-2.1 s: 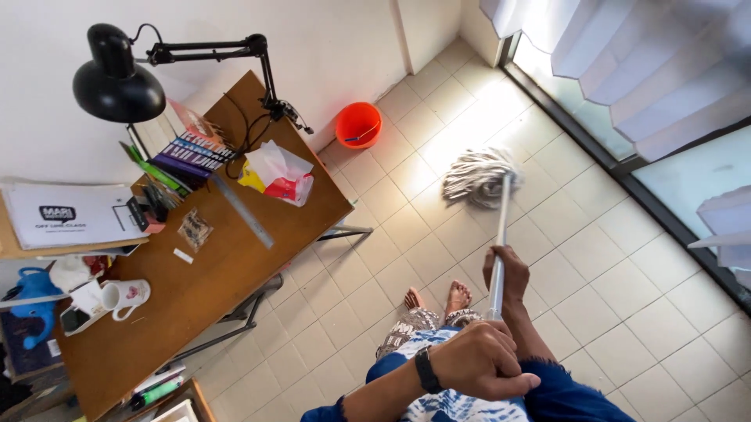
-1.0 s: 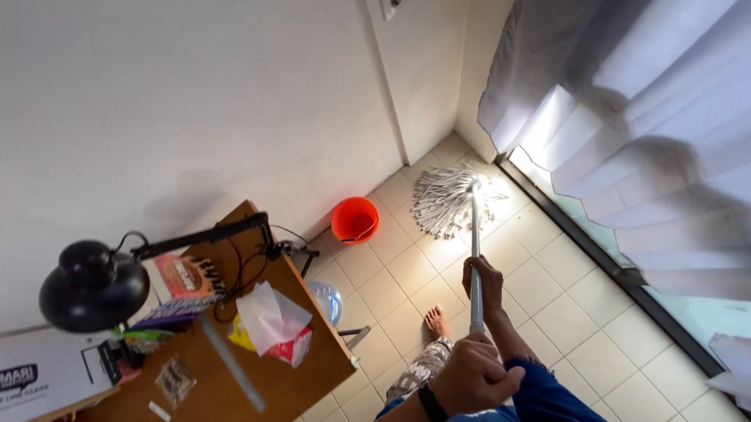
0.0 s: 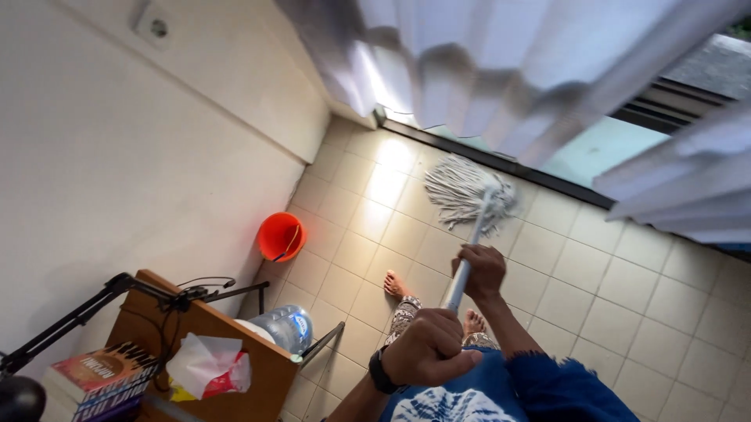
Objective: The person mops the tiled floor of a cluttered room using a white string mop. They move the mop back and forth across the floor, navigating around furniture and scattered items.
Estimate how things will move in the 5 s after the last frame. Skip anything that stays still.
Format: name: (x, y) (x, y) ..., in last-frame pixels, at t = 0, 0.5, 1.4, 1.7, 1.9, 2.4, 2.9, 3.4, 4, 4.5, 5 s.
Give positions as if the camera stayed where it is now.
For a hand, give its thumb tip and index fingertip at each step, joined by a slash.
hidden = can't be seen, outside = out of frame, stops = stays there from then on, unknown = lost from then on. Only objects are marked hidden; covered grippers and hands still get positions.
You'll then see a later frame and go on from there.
white string mop with gray handle: (486, 200) (622, 278) (664, 400) outside outside outside outside outside outside (688, 289) outside
left hand: (482, 354)/(439, 364) outside outside outside outside outside outside outside outside outside outside
right hand: (458, 258)/(458, 257) (514, 303)/(512, 303) (561, 393)/(559, 397) (493, 416)/(495, 420) outside outside outside outside (740, 410)/(727, 410) (623, 352)/(619, 355) outside/(746, 382)

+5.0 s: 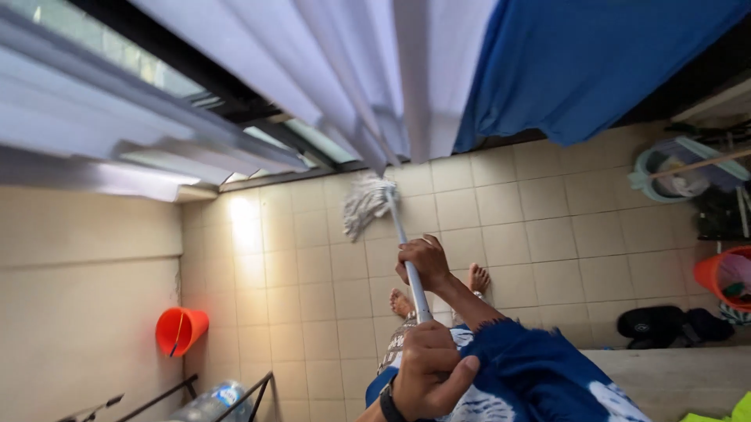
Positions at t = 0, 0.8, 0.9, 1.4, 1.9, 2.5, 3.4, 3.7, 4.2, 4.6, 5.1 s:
white string mop with gray handle: (390, 199) (685, 165) (687, 163) (729, 130) (638, 233) (397, 328) (689, 376) outside outside outside outside
left hand: (475, 353)/(448, 380) (749, 292)/(668, 305) outside/(692, 306) (726, 281)/(663, 283) (599, 372)/(534, 368) outside outside outside outside outside outside
right hand: (400, 265)/(402, 265) (570, 224)/(575, 239) (578, 225)/(578, 236) (608, 207)/(602, 209) (534, 266)/(535, 283) (395, 344)/(399, 350) (558, 375)/(555, 377) outside outside outside outside

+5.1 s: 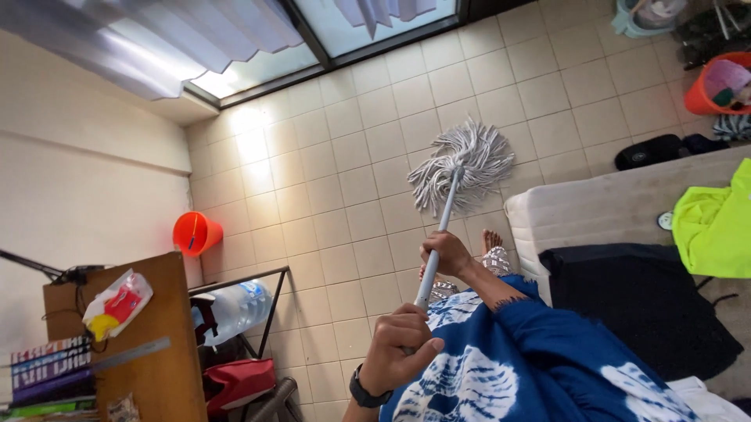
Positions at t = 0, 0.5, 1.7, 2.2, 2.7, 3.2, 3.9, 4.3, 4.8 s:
white string mop with gray handle: (456, 176) (602, 71) (599, 86) (567, 173) (495, 205) (492, 131) (467, 8) (420, 16) outside
left hand: (444, 339)/(426, 356) (537, 210)/(526, 230) (690, 198)/(646, 237) (612, 341)/(558, 350) (521, 358)/(509, 380) (583, 271)/(538, 297) (546, 27)/(544, 71) outside/(583, 12) outside
right hand: (421, 255)/(428, 258) (513, 182)/(513, 185) (535, 169)/(536, 185) (510, 230)/(512, 242) (452, 253)/(460, 261) (471, 200)/(480, 210) (447, 111)/(458, 115) (440, 98)/(442, 101) outside/(510, 10)

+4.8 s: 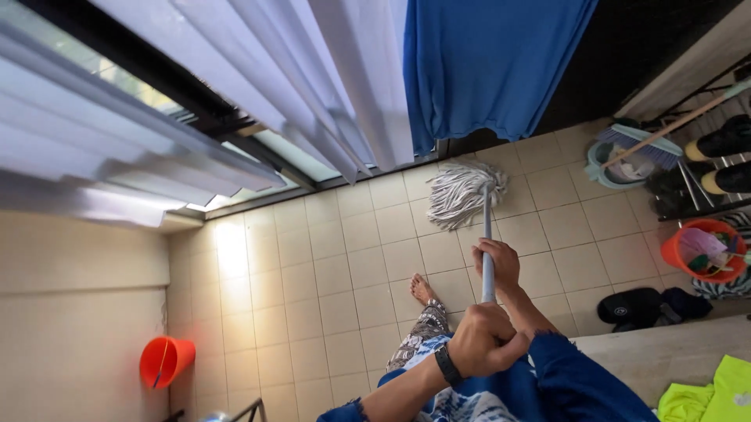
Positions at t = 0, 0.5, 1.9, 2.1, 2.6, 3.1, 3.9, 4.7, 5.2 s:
white string mop with gray handle: (487, 193) (403, 180) (433, 144) (388, 162) (452, 197) (303, 362) (373, 229) (177, 254) (263, 197)
left hand: (528, 331)/(502, 351) (493, 278)/(465, 304) (493, 197)/(499, 230) (515, 202)/(514, 238) (487, 285)/(478, 321) outside (366, 354)/(358, 381) (252, 260)/(255, 292) (177, 266)/(177, 291)
right hand: (471, 248)/(475, 251) (416, 234)/(428, 243) (435, 214)/(449, 215) (416, 222)/(430, 223) (453, 246)/(461, 251) (361, 381)/(373, 384) (392, 270)/(399, 273) (258, 284)/(265, 284) (301, 235)/(306, 240)

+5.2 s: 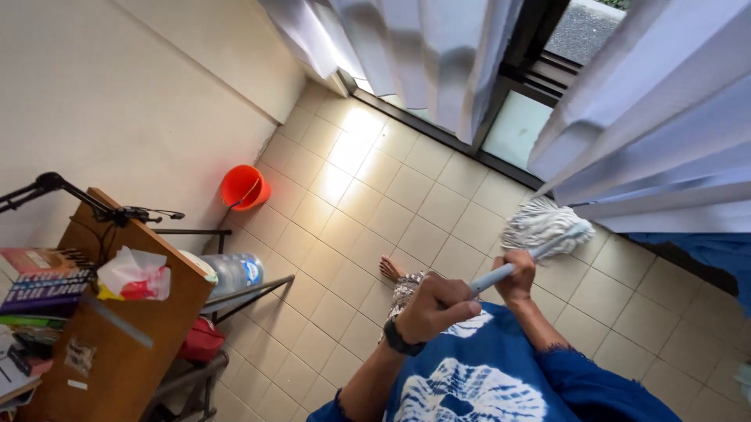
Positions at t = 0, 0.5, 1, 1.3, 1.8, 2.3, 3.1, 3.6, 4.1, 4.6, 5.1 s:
white string mop with gray handle: (555, 240) (344, 137) (277, 114) (321, 130) (225, 50) (174, 50) (165, 55) (193, 22) (239, 39) (352, 131) (298, 120)
left hand: (482, 307)/(451, 321) (327, 250)/(316, 273) (279, 233)/(269, 253) (255, 204)/(240, 228) (239, 119)/(228, 145) (162, 32)/(166, 71) (137, 26)/(149, 67) (212, 39)/(211, 71) (206, 75)/(193, 107) (258, 171)/(237, 198) (285, 222)/(265, 253)
right hand: (504, 259)/(509, 273) (342, 198)/(351, 210) (302, 186)/(310, 193) (321, 186)/(332, 199) (260, 135)/(276, 139) (233, 133)/(247, 131) (229, 134)/(243, 129) (255, 103)/(270, 106) (270, 120)/(280, 130) (348, 187)/(353, 198) (309, 203)/(315, 209)

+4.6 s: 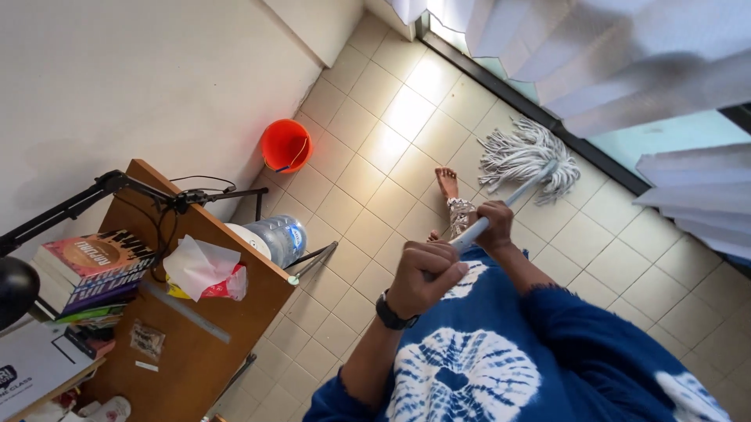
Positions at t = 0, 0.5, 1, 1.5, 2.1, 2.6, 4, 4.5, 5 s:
white string mop with gray handle: (541, 175) (466, 149) (702, 257) outside outside outside outside outside outside
left hand: (469, 261)/(436, 291) (505, 333)/(472, 365) outside outside outside outside outside outside outside
right hand: (474, 209)/(481, 224) (427, 224)/(437, 234) (557, 278)/(568, 295) (681, 343)/(681, 357) (613, 363)/(619, 383) (670, 413)/outside outside outside outside

